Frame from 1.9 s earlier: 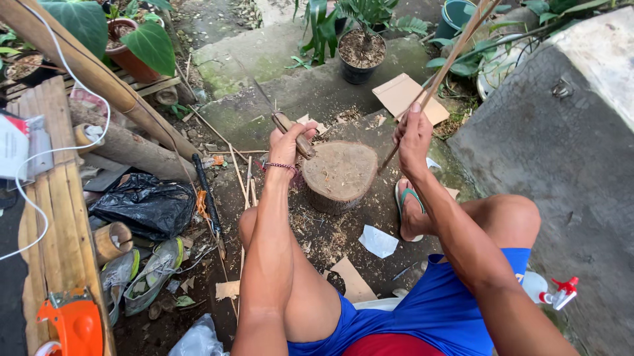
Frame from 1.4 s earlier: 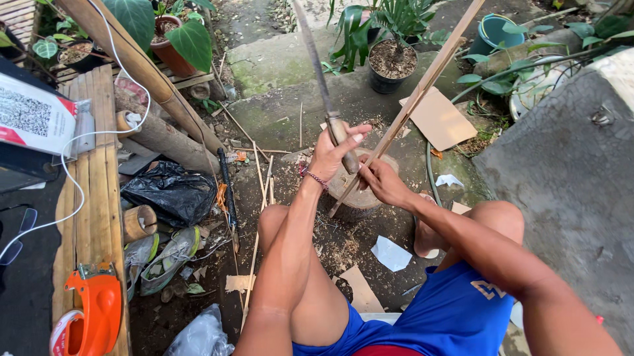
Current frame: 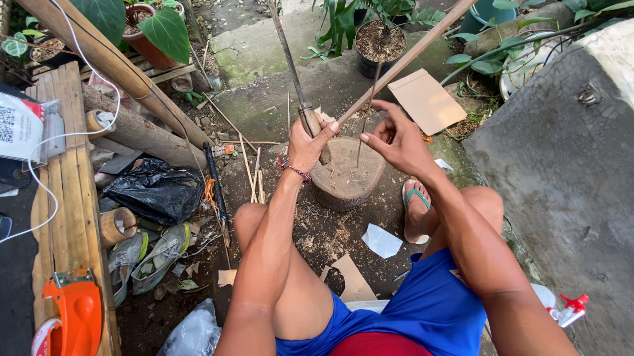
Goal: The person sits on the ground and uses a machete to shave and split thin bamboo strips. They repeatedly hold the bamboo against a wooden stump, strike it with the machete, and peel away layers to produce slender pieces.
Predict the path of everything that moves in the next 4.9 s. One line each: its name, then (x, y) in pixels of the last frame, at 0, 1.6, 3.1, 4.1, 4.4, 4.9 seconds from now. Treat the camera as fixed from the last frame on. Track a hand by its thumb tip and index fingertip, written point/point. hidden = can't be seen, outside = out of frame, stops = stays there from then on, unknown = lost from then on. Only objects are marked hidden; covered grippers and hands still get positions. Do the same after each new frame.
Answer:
machete with wooden handle: (296, 84) (318, 101) (354, 181) (344, 178) (343, 177) (350, 181)
long bamboo strip: (408, 57) (424, 121) (400, 173) (349, 154) (372, 163) (398, 174)
left hand: (336, 125)/(321, 127) (330, 126)/(312, 114) (355, 209)/(346, 212) (344, 208)/(337, 211) (344, 201)/(333, 203) (349, 208)/(337, 212)
right hand: (363, 137)/(371, 105) (632, 105)/(597, 114) (467, 174)/(493, 176) (378, 165)/(386, 162) (378, 161)/(383, 164) (393, 170)/(398, 173)

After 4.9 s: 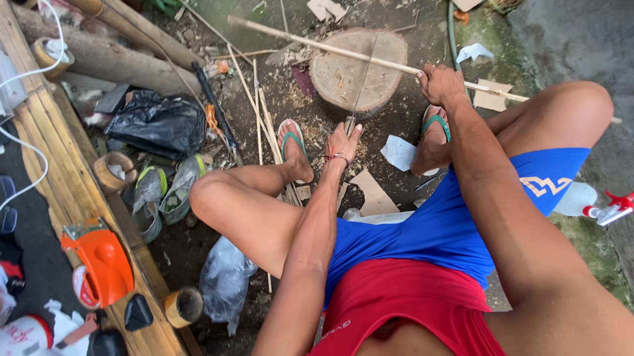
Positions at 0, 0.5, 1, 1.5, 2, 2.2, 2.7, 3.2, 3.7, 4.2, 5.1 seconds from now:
machete with wooden handle: (360, 89) (372, 75) (367, 99) (361, 97) (357, 99) (357, 101) (355, 103) (346, 98) (356, 100) (357, 96) (354, 102)
long bamboo strip: (421, 72) (442, 68) (447, 74) (455, 68) (469, 66) (460, 84) (461, 65) (458, 63) (438, 73) (429, 77) (427, 74)
left hand: (360, 123)/(347, 128) (386, 94)/(370, 98) (367, 135)/(354, 145) (364, 133)/(354, 145) (360, 131)/(352, 145) (357, 132)/(346, 144) (356, 125)/(357, 138) (352, 124)/(354, 137) (362, 134)/(355, 150) (361, 135)/(351, 150) (352, 133)/(345, 140)
right hand: (413, 68)/(421, 71) (427, 63)/(430, 66) (428, 68)/(431, 71) (420, 60)/(429, 68) (415, 60)/(429, 72) (411, 78)/(424, 91) (413, 62)/(429, 67) (421, 59)/(429, 67) (409, 69)/(424, 73) (409, 72)/(418, 85) (408, 70)/(414, 77)

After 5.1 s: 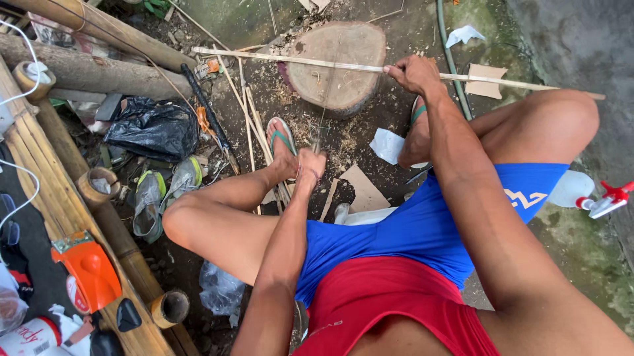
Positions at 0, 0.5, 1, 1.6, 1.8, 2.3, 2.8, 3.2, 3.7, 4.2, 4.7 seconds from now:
machete with wooden handle: (325, 104) (308, 97) (330, 91) (231, 11) (238, 7) outside outside outside (176, 12) (232, 7) (215, 17)
long bamboo strip: (398, 70) (395, 70) (397, 71) (362, 13) (325, 8) (303, 11) (303, 0) (184, 96) (214, 54) (280, 58) (283, 45)
bamboo strip offcut: hidden hidden hidden hidden hidden hidden hidden outside (369, 38) (406, 67) (406, 67)
left hand: (324, 136)/(319, 143) (323, 109)/(318, 119) (335, 137)/(324, 144) (250, 52)/(208, 32) (258, 55)/(218, 40) (255, 39)/(214, 35) (234, 42)/(192, 47) (198, 18)/(188, 40) (224, 40)/(215, 45) (266, 29)/(260, 28) (254, 24)/(254, 19)
right hand: (377, 68)/(386, 74) (378, 67)/(389, 75) (376, 66)/(389, 68) (354, 23)/(380, 18) (353, 12)/outside (303, 29)/outside (245, 33)/(274, 25) (212, 35)/(249, 37) (319, 7)/outside (278, 41)/(255, 10) (282, 5)/outside

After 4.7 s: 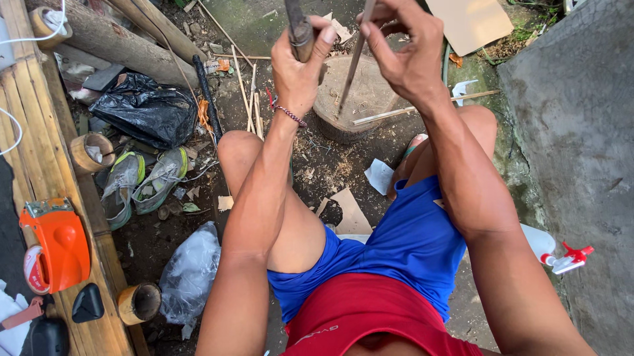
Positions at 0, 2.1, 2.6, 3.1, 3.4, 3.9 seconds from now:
machete with wooden handle: (295, 18) (353, 39) (336, 36) (326, 62) (341, 64) (355, 78)
long bamboo strip: (355, 57) (361, 46) (347, 46) (343, 41) (362, 43) (379, 55)
left hand: (331, 33)/(327, 29) (341, 93)/(325, 107) (323, 93)/(313, 111) (320, 104)/(313, 114) (335, 113)/(320, 131) (344, 128)/(335, 142)

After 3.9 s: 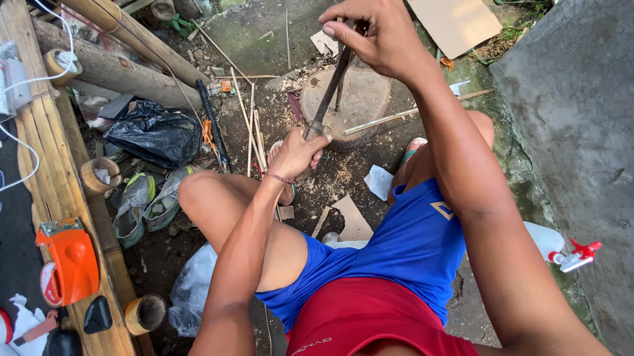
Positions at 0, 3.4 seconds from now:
machete with wooden handle: (332, 89) (282, 142)
left hand: (326, 137)/(319, 150) (288, 160)/(278, 165)

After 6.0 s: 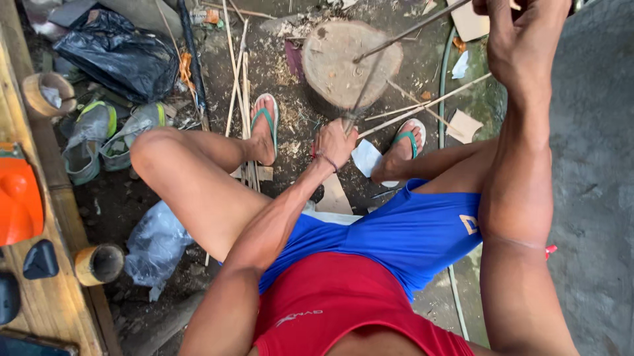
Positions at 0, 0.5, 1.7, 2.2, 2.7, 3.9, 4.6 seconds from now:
machete with wooden handle: (364, 89) (349, 93) (388, 80) (389, 77) (350, 89) (354, 97) (372, 87)
long bamboo strip: (421, 25) (415, 28) (405, 31) (404, 31) (406, 33) (406, 32) (411, 25)
left hand: (354, 129)/(347, 130) (353, 130)/(352, 137) (372, 128)/(366, 127) (360, 128)/(358, 125) (354, 128)/(348, 134) (349, 129)/(346, 126) (361, 130)/(356, 138)

